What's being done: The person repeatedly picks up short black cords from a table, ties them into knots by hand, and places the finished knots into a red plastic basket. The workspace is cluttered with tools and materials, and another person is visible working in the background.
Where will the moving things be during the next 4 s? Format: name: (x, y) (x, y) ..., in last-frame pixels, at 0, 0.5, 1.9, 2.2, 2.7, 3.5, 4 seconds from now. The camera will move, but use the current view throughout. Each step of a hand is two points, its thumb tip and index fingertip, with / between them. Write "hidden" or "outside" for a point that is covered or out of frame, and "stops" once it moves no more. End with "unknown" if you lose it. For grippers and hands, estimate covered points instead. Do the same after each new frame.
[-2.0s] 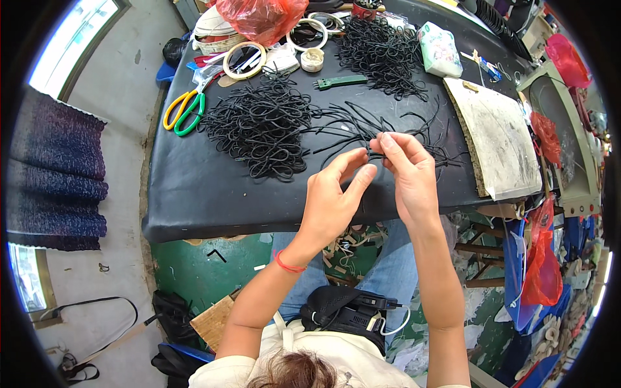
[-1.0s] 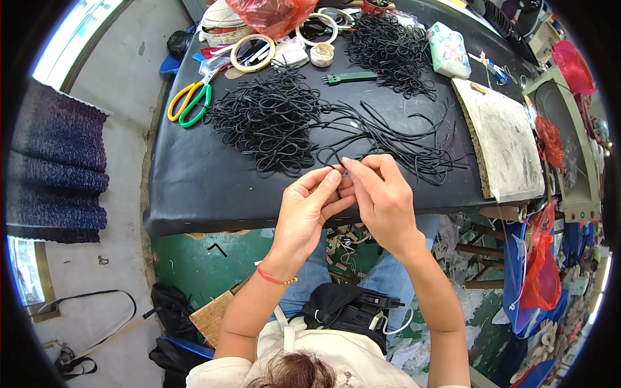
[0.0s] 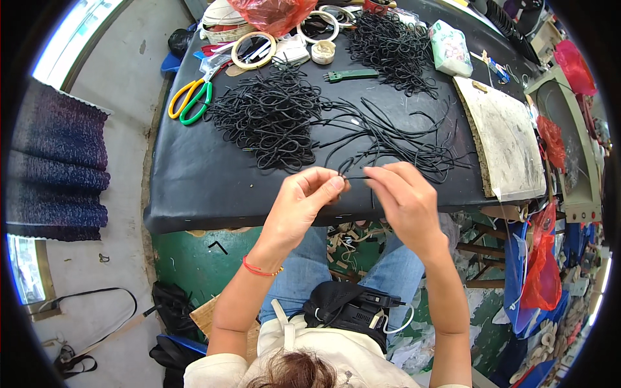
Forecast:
short black cord: (347, 178) (359, 189) (356, 220) (373, 230) (371, 234) (378, 224) (379, 229)
left hand: (338, 181)/(342, 184) (352, 195)/(360, 184) (357, 226)/(355, 223) (368, 237)/(368, 229) (371, 241)/(365, 242) (370, 239)/(371, 236) (375, 239)/(375, 231)
right hand: (377, 190)/(374, 180) (370, 205)/(368, 197) (365, 198)/(366, 204) (387, 209)/(374, 220) (379, 219)/(375, 228) (398, 202)/(385, 213) (383, 212)/(382, 215)

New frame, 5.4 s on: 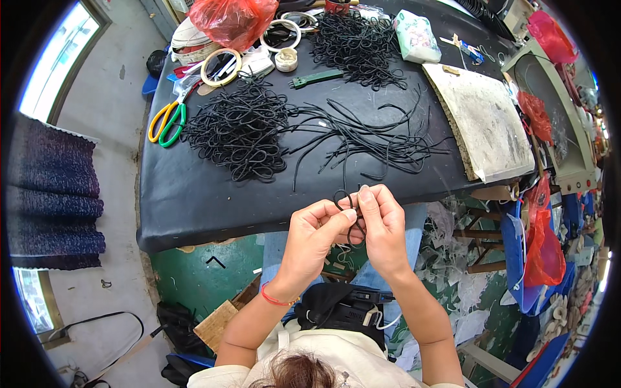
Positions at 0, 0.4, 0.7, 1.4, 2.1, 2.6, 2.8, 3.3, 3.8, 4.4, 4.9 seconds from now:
short black cord: (353, 211) (352, 207) (349, 202) (352, 212) (342, 211) (343, 212) (343, 212) (340, 213) (328, 215) (344, 184) (346, 194)
left hand: (349, 210)/(352, 217) (347, 210)/(352, 214) (342, 203)/(346, 201) (339, 209)/(348, 211) (333, 214)/(336, 208) (336, 215)/(336, 213) (337, 216)/(336, 214) (332, 216)/(332, 215) (296, 195)/(294, 192) (337, 191)/(336, 178) (335, 215)/(341, 210)
right hand: (365, 189)/(356, 203) (370, 181)/(355, 191) (374, 199)/(359, 200) (381, 193)/(357, 206) (353, 215)/(346, 211) (348, 220)/(344, 217) (348, 220)/(344, 216) (349, 214)/(345, 214) (366, 198)/(364, 189) (358, 191)/(352, 179) (371, 179)/(368, 162)

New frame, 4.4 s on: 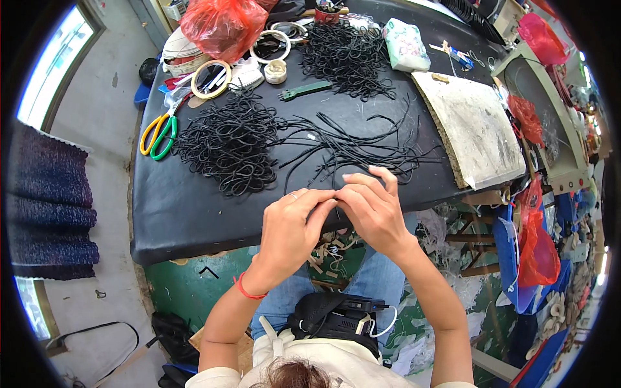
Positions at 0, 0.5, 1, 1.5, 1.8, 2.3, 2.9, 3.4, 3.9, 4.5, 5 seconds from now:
short black cord: (335, 197) (337, 207) (325, 202) (314, 209) (310, 229) (320, 222) (330, 231) (326, 230) (332, 224) (322, 232) (328, 243)
left hand: (327, 204)/(327, 191) (326, 228)/(332, 223) (329, 225)/(336, 223) (311, 212)/(318, 211) (306, 211)/(311, 211) (314, 228)/(314, 229) (326, 236)/(335, 226) (321, 236)/(322, 224) (322, 236)/(318, 218) (325, 242)/(323, 237) (332, 254)/(331, 246)
right hand: (348, 204)/(343, 192) (361, 193)/(357, 176) (353, 202)/(360, 195) (333, 227)/(328, 212) (349, 226)/(347, 215) (356, 236)/(354, 227) (347, 248)/(340, 238) (332, 240)/(333, 236) (334, 232)/(342, 229) (333, 232)/(335, 233) (343, 227)/(344, 228)

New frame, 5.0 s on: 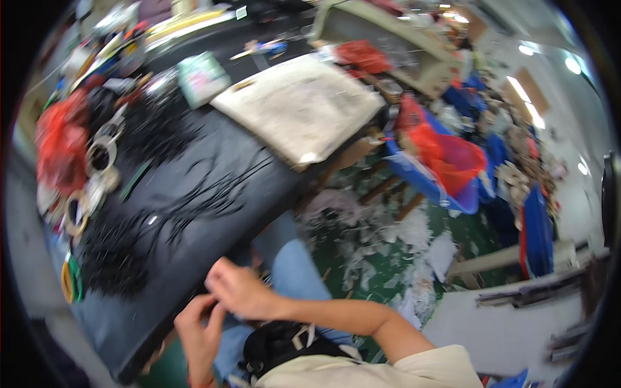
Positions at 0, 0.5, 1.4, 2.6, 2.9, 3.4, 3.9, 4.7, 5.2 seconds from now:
short black cord: (211, 299) (223, 310) (230, 297) (227, 296) (222, 291) (223, 294) (222, 298) (214, 288) hidden
short black cord: (185, 249) (185, 249) (185, 249) (185, 249) (185, 249) (185, 249) (185, 249) (185, 249) (177, 225)
left hand: (220, 305)/(215, 299) (229, 314)/(224, 308) (233, 303)/(229, 295) (232, 305)/(233, 300) (227, 298)/(229, 295) (230, 299)/(227, 291) (220, 302)/(223, 301) (169, 291)/(210, 288) (99, 263)/(94, 264)
right hand: (211, 279)/(215, 278) (218, 289)/(229, 300) (222, 272)/(234, 285) (224, 276)/(242, 286) (218, 278)/(232, 283) (217, 282)/(228, 282) (217, 281)/(229, 291) (228, 250)/(217, 278) (179, 239)/(189, 228)

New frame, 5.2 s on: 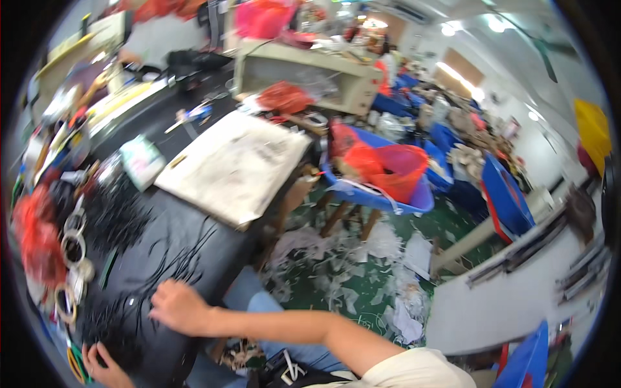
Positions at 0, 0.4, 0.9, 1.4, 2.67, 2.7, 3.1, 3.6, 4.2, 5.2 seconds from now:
short black cord: (162, 297) (155, 282) (162, 324) hidden (188, 330) (188, 330) (198, 332) (194, 337) (185, 336) (206, 342)
left hand: (101, 336)/(96, 337) (95, 324)/(82, 333) (162, 340)/(163, 331) (164, 343)/(169, 338) (186, 332)/(192, 330) (186, 332)/(193, 331) (198, 344)/(197, 330) (191, 340)/(190, 331) (185, 342)/(167, 332) (207, 345)/(207, 342)
right hand: (167, 308)/(173, 298) (158, 284)/(157, 280) (155, 314)/(155, 309) (172, 304)/(168, 296) (197, 327)/(187, 322) (197, 325)/(188, 320) (199, 321)/(191, 317) (206, 345)/(197, 344) (188, 338)/(187, 321) (191, 323)/(203, 323)

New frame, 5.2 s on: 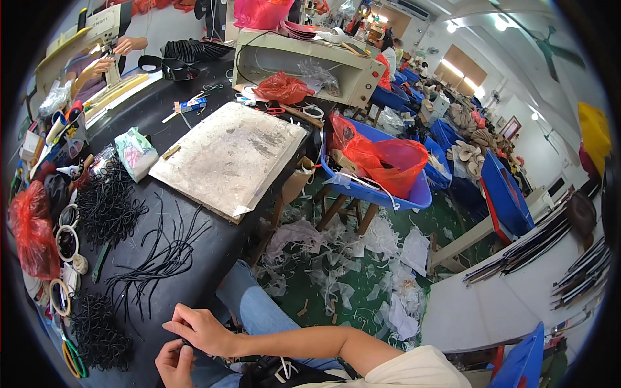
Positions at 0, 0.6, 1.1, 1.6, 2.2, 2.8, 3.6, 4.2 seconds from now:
short black cord: (184, 341) (193, 342) (198, 344) (194, 343) (189, 341) (178, 336) (188, 347) (178, 335)
left hand: (185, 345)/(186, 342) (194, 352)/(192, 346) (201, 351)/(201, 349) (199, 353)/(203, 346) (192, 348)/(194, 343) (173, 339)/(178, 337) (185, 347)/(193, 346) (178, 342)/(181, 338)
right hand: (168, 323)/(180, 323) (188, 317)/(198, 329) (187, 329)/(205, 336) (180, 323)/(198, 330) (178, 328)/(193, 336) (188, 340)/(183, 339) (175, 326)/(180, 336) (184, 336)/(182, 333)

